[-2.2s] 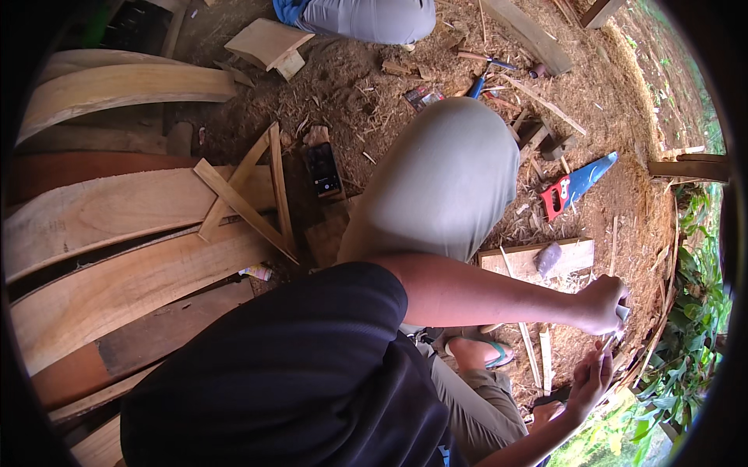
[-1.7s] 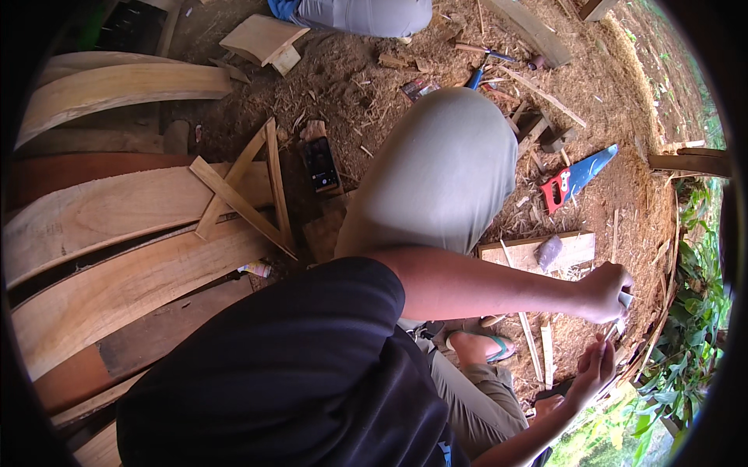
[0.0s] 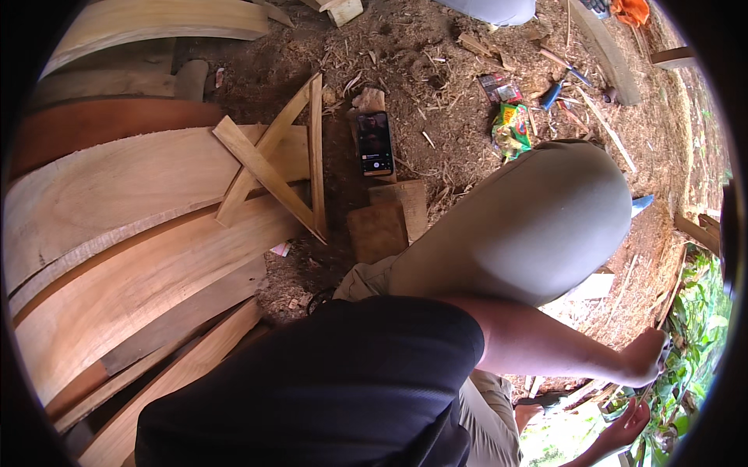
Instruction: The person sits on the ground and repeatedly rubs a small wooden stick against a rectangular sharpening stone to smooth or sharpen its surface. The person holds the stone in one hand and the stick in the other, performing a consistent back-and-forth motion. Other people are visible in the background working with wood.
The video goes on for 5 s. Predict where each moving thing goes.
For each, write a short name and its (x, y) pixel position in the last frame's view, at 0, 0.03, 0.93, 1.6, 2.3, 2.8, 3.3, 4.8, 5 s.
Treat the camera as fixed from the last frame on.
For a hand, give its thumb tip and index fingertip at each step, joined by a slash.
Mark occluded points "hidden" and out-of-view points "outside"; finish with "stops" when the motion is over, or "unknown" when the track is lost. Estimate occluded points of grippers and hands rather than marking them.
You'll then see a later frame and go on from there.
folded gray sandpaper: (665, 349) (666, 349) (638, 371) (660, 354) (607, 356) (606, 336) (605, 337) (605, 352) (625, 330)
thin wooden stick: (646, 390) (645, 392) (615, 386) (642, 378) (590, 375) (602, 364) (590, 363) (612, 352) (613, 359)
left hand: (651, 361)/(655, 362) (652, 363)/(656, 363) (632, 383)/(634, 375) (653, 368)/(652, 362) (608, 367)/(606, 357) (613, 341)/(608, 339) (609, 344)/(606, 339) (610, 360)/(607, 353) (630, 338)/(627, 332)
right hand: (637, 402)/(643, 401) (636, 404)/(641, 402) (610, 397)/(618, 388) (628, 398)/(629, 390) (580, 389)/(583, 381) (577, 386)/(592, 380) (581, 377)/(574, 371) (585, 380)/(590, 378) (588, 385)/(592, 385)

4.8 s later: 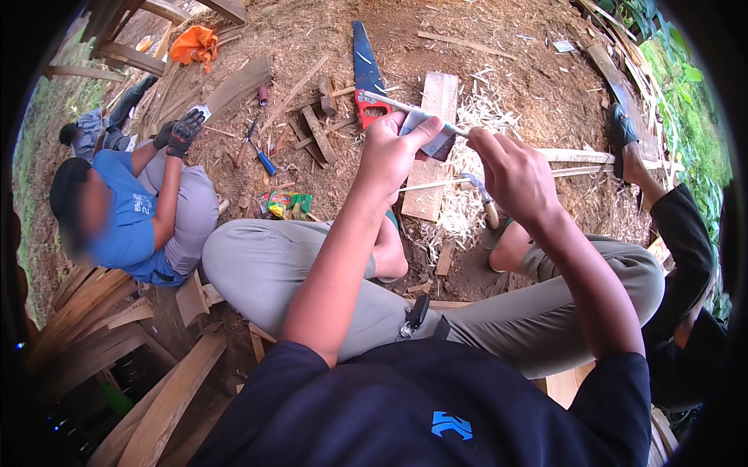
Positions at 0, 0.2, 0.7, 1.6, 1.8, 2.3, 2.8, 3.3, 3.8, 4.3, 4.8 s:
folded gray sandpaper: (428, 132) (382, 115) (401, 125) (340, 106) (308, 112) (325, 99) (313, 99) (405, 138) (398, 133) (417, 146) (404, 142)
thin wooden stick: (427, 118) (429, 118) (442, 128) (425, 130) (455, 104) (471, 61) (455, 154) (459, 70) (436, 119) (457, 138) (458, 145)
left hand: (439, 117)/(437, 120) (392, 100)/(394, 103) (408, 109)/(410, 115) (334, 90)/(337, 95) (298, 94)/(303, 99) (320, 81)/(329, 86) (306, 84)/(316, 88) (413, 118)/(420, 115) (407, 104)/(417, 112) (426, 115)/(433, 120) (406, 107)/(417, 117)
right hand: (482, 152)/(478, 144) (484, 148)/(480, 141) (482, 147)/(479, 161) (492, 157)/(493, 146) (517, 146)/(518, 139) (509, 106)/(502, 103) (471, 170)/(474, 170) (497, 126)/(497, 121) (495, 152)/(489, 146) (493, 160)/(494, 153) (528, 110)/(523, 128)

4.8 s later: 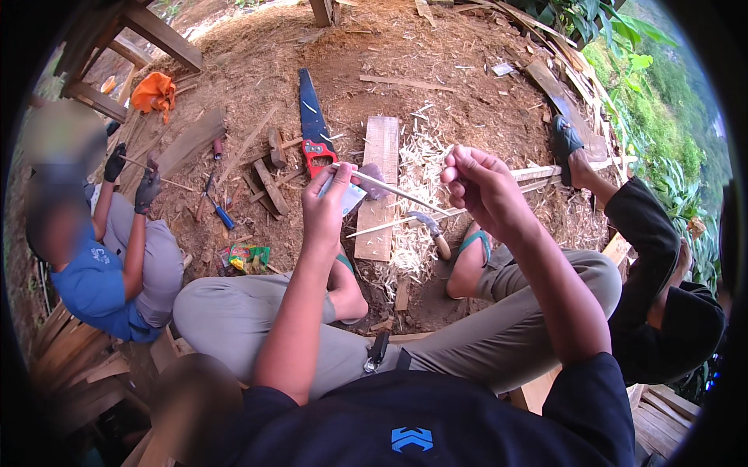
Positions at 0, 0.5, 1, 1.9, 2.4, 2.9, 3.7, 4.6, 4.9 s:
folded gray sandpaper: (345, 195) (353, 190) (379, 181) (398, 169) (359, 180) (381, 207) (363, 186) (335, 183) (324, 185)
thin wooden stick: (395, 191) (398, 185) (431, 206) hidden hidden (459, 163) (414, 162) (408, 170) (395, 175)
left hand: (345, 162)/(356, 169) (352, 159)/(362, 166) (396, 171)/(397, 178) (415, 168)/(409, 176) (369, 169)/(371, 163) (402, 187)/(404, 178) (374, 166)/(380, 166) (310, 166)/(325, 162) (292, 172)/(309, 166)
right hand: (456, 151)/(452, 168) (511, 184)/(487, 203) (457, 200)/(454, 205) (454, 192)/(449, 177) (451, 170)/(452, 162) (449, 164)/(448, 158) (459, 158)/(442, 157) (449, 191)/(444, 180) (441, 196)/(436, 188)

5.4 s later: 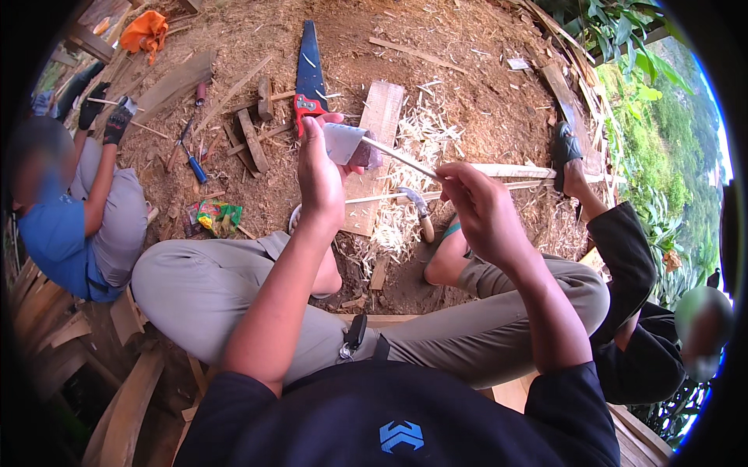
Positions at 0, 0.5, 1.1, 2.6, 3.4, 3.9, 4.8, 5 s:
folded gray sandpaper: (346, 144) (374, 150) (377, 154) (361, 151) (367, 155) (367, 155) (354, 155) (356, 154)
thin wooden stick: (404, 160) (423, 162) (422, 170) (402, 161) (406, 170) (400, 169) (392, 158) (398, 169)
left hand: (307, 117)/(341, 116) (392, 142)/(383, 141) (391, 141)/(395, 141) (381, 138)/(383, 139) (376, 138)/(382, 141) (378, 140)/(382, 144) (365, 135)/(366, 141) (364, 137)/(366, 139)
right hand: (451, 185)/(445, 175) (455, 184)/(453, 173) (447, 187)/(435, 206) (430, 178)/(424, 186) (428, 184)/(413, 192) (427, 177)/(410, 196) (415, 186)/(418, 173) (414, 177)/(407, 194)

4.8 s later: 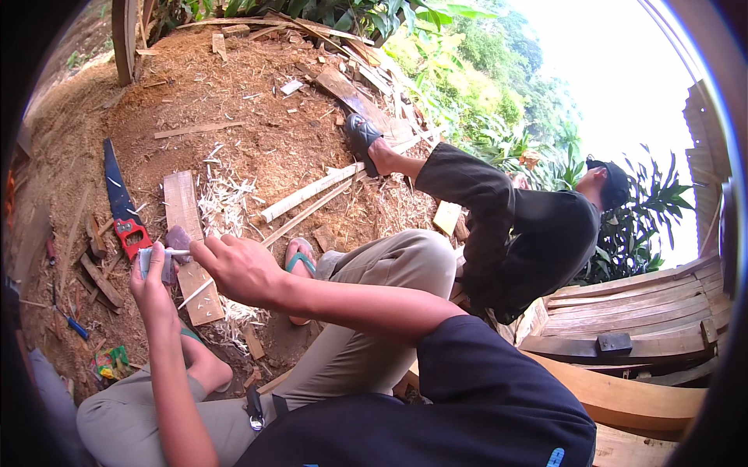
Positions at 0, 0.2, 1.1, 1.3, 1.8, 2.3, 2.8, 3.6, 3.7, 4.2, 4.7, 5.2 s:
folded gray sandpaper: (155, 264) (156, 262) (165, 269) (165, 265) (169, 267) (166, 265) (171, 263) (167, 266) (170, 265) (168, 266) (168, 262) (146, 258)
thin wooden stick: (178, 252) (191, 256) (186, 255) (191, 256) (191, 256) (168, 261) (157, 267) (161, 264) (162, 262) (159, 261) (125, 269) (91, 278)
left hand: (155, 243)/(159, 246) (155, 245)/(158, 245) (164, 248)/(168, 252) (164, 246)/(168, 251) (168, 247)/(172, 254) (167, 243)/(171, 255) (172, 244)/(177, 256) (167, 245)/(172, 258) (169, 245)/(174, 259) (168, 247)/(173, 257) (168, 242)/(174, 249) (139, 240)/(149, 244)
right hand: (206, 264)/(203, 252) (202, 257)/(205, 273) (203, 273)/(202, 254) (198, 259)/(197, 264) (203, 260)/(201, 263) (203, 258)/(201, 271) (202, 259)/(205, 273) (202, 268)/(206, 254) (205, 265)/(207, 261) (205, 268)/(209, 260) (210, 258)/(210, 252) (213, 244)/(218, 251)

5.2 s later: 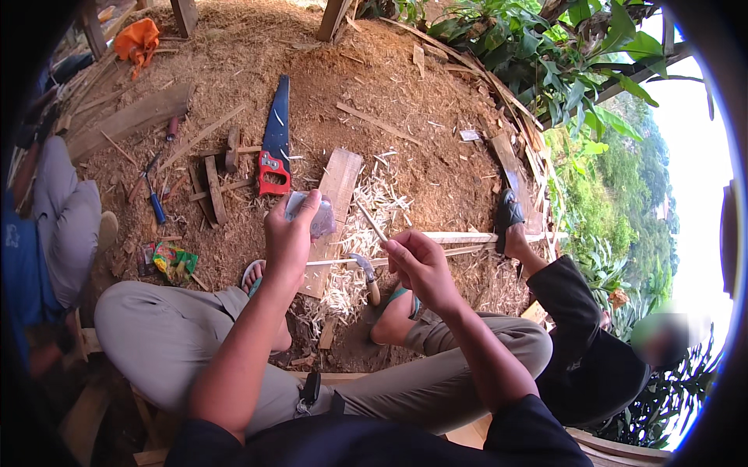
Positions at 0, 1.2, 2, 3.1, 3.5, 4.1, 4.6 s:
folded gray sandpaper: (311, 212) (287, 205) (274, 203) (258, 195) (245, 194) (287, 197) (316, 210)
thin wooden stick: (378, 230) (399, 249) (342, 174) stops
thin wooden stick: (338, 262) (338, 262) (338, 262) (319, 264) (328, 249) (410, 225) (410, 228)
left hand: (316, 193)/(320, 202) (281, 168)/(292, 180) (255, 163)/(273, 174) (240, 159)/(254, 170) (236, 154)/(254, 167) (268, 175)/(283, 182) (306, 185)/(318, 193)
right hand: (390, 244)/(386, 251) (398, 231)/(387, 226) (349, 190)/(359, 186) (339, 263)/(336, 255) (363, 248)/(360, 246) (406, 228)/(401, 225) (396, 237)/(393, 229)

